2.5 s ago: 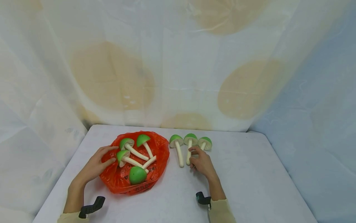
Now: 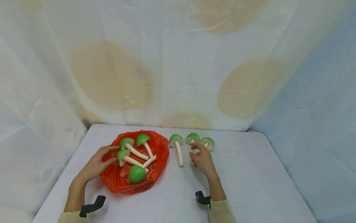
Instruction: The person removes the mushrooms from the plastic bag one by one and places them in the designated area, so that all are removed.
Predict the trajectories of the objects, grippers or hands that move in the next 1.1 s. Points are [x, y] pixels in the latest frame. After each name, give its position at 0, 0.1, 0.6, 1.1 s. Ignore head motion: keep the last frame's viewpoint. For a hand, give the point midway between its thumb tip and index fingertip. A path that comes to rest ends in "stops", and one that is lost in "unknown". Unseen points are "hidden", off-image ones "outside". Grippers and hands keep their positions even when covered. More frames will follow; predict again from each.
right hand: [190, 149] [189, 149] [176, 150] [157, 153]

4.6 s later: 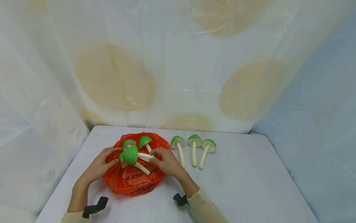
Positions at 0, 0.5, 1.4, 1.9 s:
green-capped toy mushroom: [137, 155] [139, 151] [147, 150] [153, 147]
right hand: [151, 158] [152, 156] [157, 159] [161, 157]

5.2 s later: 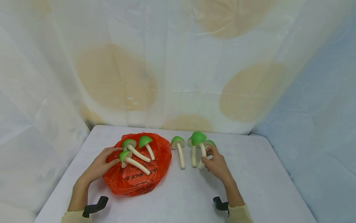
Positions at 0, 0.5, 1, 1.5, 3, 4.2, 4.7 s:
green-capped toy mushroom: [201, 145] [212, 144] [219, 143] [223, 144] [223, 149] stops
right hand: [205, 155] [214, 154] [220, 153] [224, 154] [228, 158] [227, 156] [225, 152]

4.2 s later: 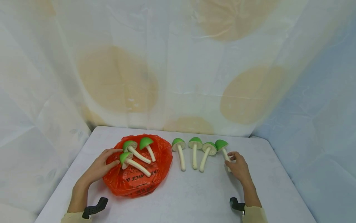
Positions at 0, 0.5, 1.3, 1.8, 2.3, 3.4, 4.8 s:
right hand: [228, 158] [226, 154] [204, 150] [184, 153] [167, 159] [147, 169] [144, 172]

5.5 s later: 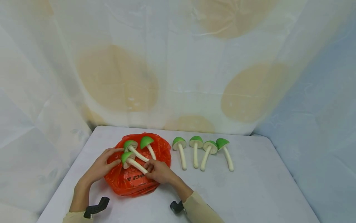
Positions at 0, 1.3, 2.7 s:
green-capped toy mushroom: [132, 162] [135, 154] [147, 147]
right hand: [145, 172] [148, 167] [158, 161]

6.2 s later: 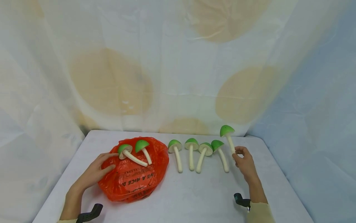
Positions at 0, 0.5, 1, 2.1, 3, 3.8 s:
green-capped toy mushroom: [229, 138] [233, 144] [231, 148] stops
right hand: [235, 151] [240, 156] [238, 160] [237, 160] [228, 147] [195, 149]

